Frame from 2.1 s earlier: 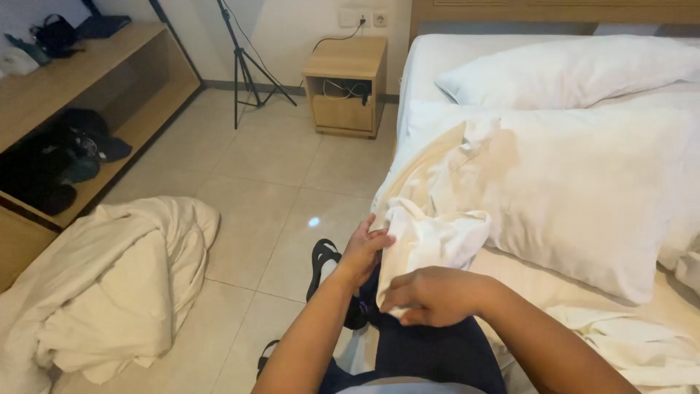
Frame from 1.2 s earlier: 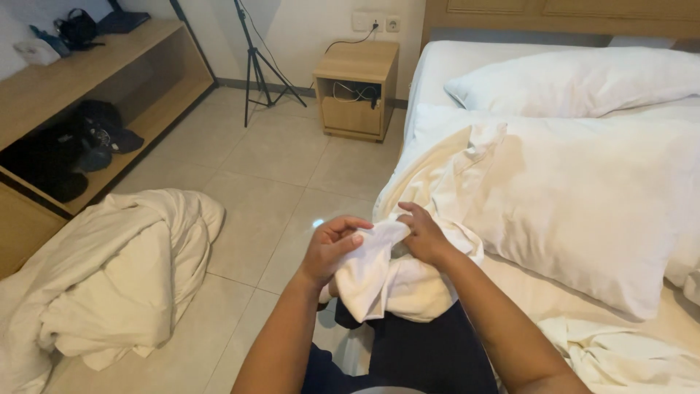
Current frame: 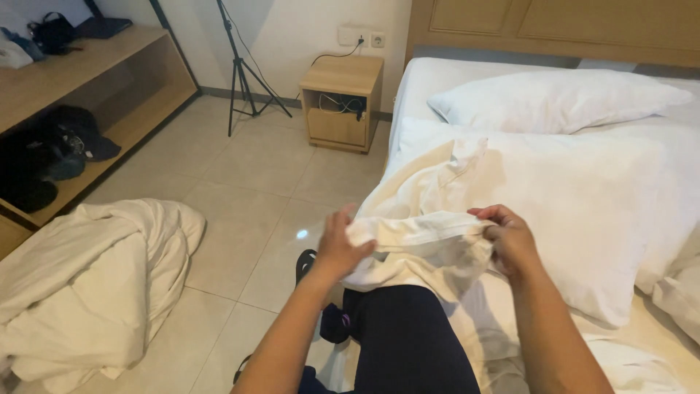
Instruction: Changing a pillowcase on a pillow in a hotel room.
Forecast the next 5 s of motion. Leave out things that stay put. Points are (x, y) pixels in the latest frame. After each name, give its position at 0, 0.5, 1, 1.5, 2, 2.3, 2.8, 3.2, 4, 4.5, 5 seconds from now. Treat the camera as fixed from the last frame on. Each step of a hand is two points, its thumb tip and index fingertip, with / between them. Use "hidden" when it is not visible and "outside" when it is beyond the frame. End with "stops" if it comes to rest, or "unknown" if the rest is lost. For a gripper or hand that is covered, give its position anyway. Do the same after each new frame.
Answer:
white pillowcase: (424, 230) (420, 221) (427, 234) (411, 241) (413, 243) (405, 249) (357, 281) (374, 293) (389, 214) (419, 227) (408, 233)
left hand: (374, 243)/(352, 205) (419, 242)/(420, 242) (397, 268)/(387, 253) (380, 228)/(376, 220) (403, 254)/(399, 255) (331, 213)/(345, 212) (293, 197)/(302, 208) (357, 290)/(348, 249) (370, 191)/(383, 182) (404, 254)/(393, 235) (385, 228)/(399, 230)
right hand: (484, 234)/(479, 216) (436, 244)/(452, 216) (488, 220)/(480, 204) (450, 246)/(438, 228) (434, 251)/(419, 245) (463, 259)/(464, 234) (396, 269)/(387, 256) (384, 240)/(369, 227) (425, 198)/(429, 181) (458, 202)/(455, 194) (441, 207)/(444, 194)

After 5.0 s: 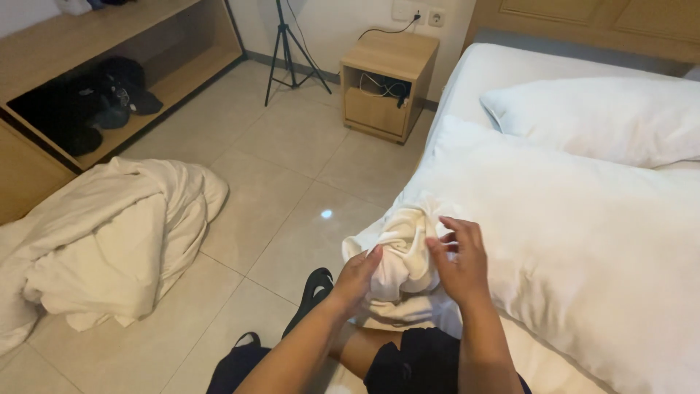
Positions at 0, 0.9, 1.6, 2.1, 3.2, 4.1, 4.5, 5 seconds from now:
white pillowcase: (402, 257) (395, 260) (403, 267) (390, 274) (391, 270) (483, 277) (446, 274) (445, 275)
left hand: (378, 247)/(395, 251) (387, 264)/(378, 253) (369, 246)/(389, 251) (359, 242)/(386, 233) (377, 256)/(381, 237) (428, 228)/(435, 224) (422, 240)/(411, 203) (392, 239)/(396, 237)
right hand: (444, 234)/(450, 220) (420, 258)/(421, 241) (464, 241)/(457, 225) (395, 262)/(403, 239) (391, 269)/(391, 251) (574, 257)/(627, 245) (456, 258)/(459, 253) (507, 244)/(497, 255)

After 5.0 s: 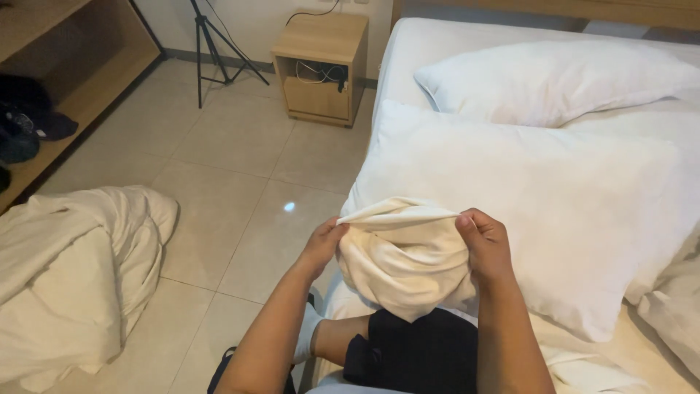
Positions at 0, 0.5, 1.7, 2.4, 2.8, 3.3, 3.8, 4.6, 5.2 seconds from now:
white pillowcase: (405, 254) (412, 266) (400, 275) (313, 151) (314, 241) (320, 269) (369, 204) (409, 200) (403, 201)
left hand: (350, 227)/(354, 223) (393, 256)/(394, 243) (410, 261)/(405, 213) (137, 123)/(147, 111) (239, 232)/(249, 235) (273, 252)/(278, 248) (324, 265)/(319, 248) (336, 227)/(352, 191) (378, 252)/(383, 240)
right hand: (455, 216)/(448, 228) (452, 223)/(446, 233) (425, 235)/(425, 231) (453, 106)/(443, 64) (398, 233)/(392, 235) (369, 248)/(357, 240) (408, 185)/(414, 162) (377, 281)/(376, 239) (398, 249)/(408, 213)

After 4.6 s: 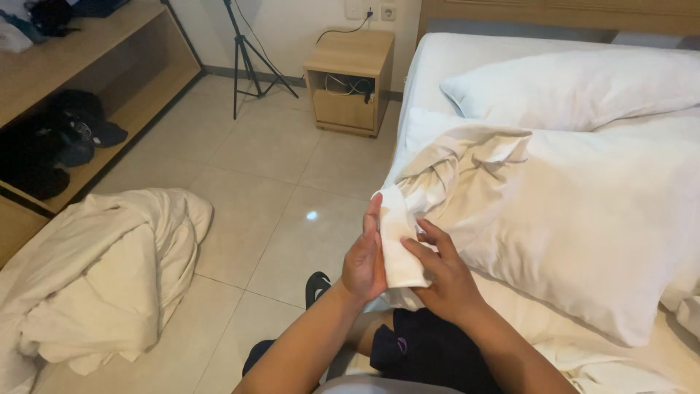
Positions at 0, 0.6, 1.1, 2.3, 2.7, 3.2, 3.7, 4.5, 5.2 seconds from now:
white pillowcase: (437, 202) (432, 203) (456, 219) (309, 233) (338, 189) (335, 204) (389, 225) (416, 279) (517, 104)
white pillow: (563, 219) (563, 219) (563, 219) (563, 219) (563, 219) (543, 191) (590, 183) (642, 267) (642, 267)
left hand: (366, 226)/(381, 193) (405, 254)/(411, 242) (341, 222)/(342, 203) (203, 214)/(211, 195) (329, 189)/(337, 177) (313, 208)/(312, 197) (384, 218)/(388, 210) (390, 282)/(411, 269) (403, 191)/(394, 192)
right hand: (404, 283)/(404, 240) (426, 251)/(438, 215) (575, 220)/(575, 199) (405, 187)/(395, 185) (350, 180)/(348, 159) (451, 240)/(459, 194) (489, 217)/(487, 208) (423, 284)/(410, 276) (642, 105)/(666, 82)

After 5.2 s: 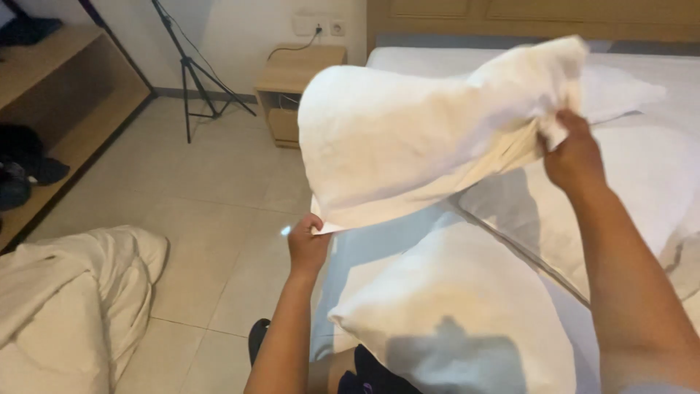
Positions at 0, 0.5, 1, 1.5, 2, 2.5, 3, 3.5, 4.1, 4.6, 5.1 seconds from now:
white pillowcase: (427, 137) (437, 194) (424, 178) (452, 167) (448, 198) (437, 196) (433, 201) (434, 189) (432, 188) (416, 213) (437, 229)
white pillow: (459, 312) (459, 312) (530, 305) (545, 343) (505, 356) (506, 359) (555, 378) (539, 339) (542, 316) (546, 329) (593, 371)
left hand: (328, 224)/(317, 227) (367, 229)/(365, 223) (331, 190)/(323, 195) (447, 216)/(450, 201) (404, 286)/(416, 267) (356, 305)/(361, 299) (385, 293)/(384, 282) (407, 265)/(408, 253) (419, 263)/(418, 243) (407, 313)/(391, 279) (482, 334)/(477, 320)
right hand: (540, 135)/(560, 113) (494, 253)/(503, 260) (588, 286)/(564, 284) (445, 290)/(441, 257) (475, 230)/(484, 204) (425, 289)/(431, 268) (469, 252)/(465, 238) (397, 300)/(392, 262) (393, 292)/(384, 264) (415, 328)/(401, 288) (447, 323)/(440, 289)

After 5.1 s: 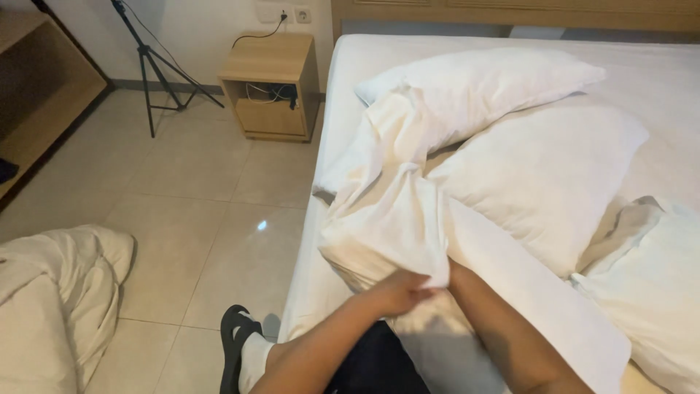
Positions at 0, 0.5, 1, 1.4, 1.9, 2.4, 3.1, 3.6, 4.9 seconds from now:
white pillowcase: (388, 197) (376, 196) (396, 172) (374, 185) (346, 210) (310, 192) (342, 201) (355, 207) (306, 191)
white pillow: (514, 301) (486, 292) (540, 295) (524, 290) (503, 296) (489, 279) (494, 262) (502, 260) (424, 279)
left hand: (434, 293)/(431, 281) (406, 308)/(404, 297) (393, 248)/(387, 219) (351, 219)/(358, 193) (331, 175)/(335, 164) (382, 219)/(380, 214) (411, 268)/(398, 264) (421, 311)/(407, 307) (344, 235)/(347, 220)
right hand: (401, 286)/(395, 256) (469, 228)/(489, 221) (452, 250)/(460, 215) (391, 249)/(406, 209) (376, 280)/(360, 264) (372, 238)/(370, 225) (386, 201)/(391, 173) (397, 194)/(404, 176) (389, 215)/(395, 178)

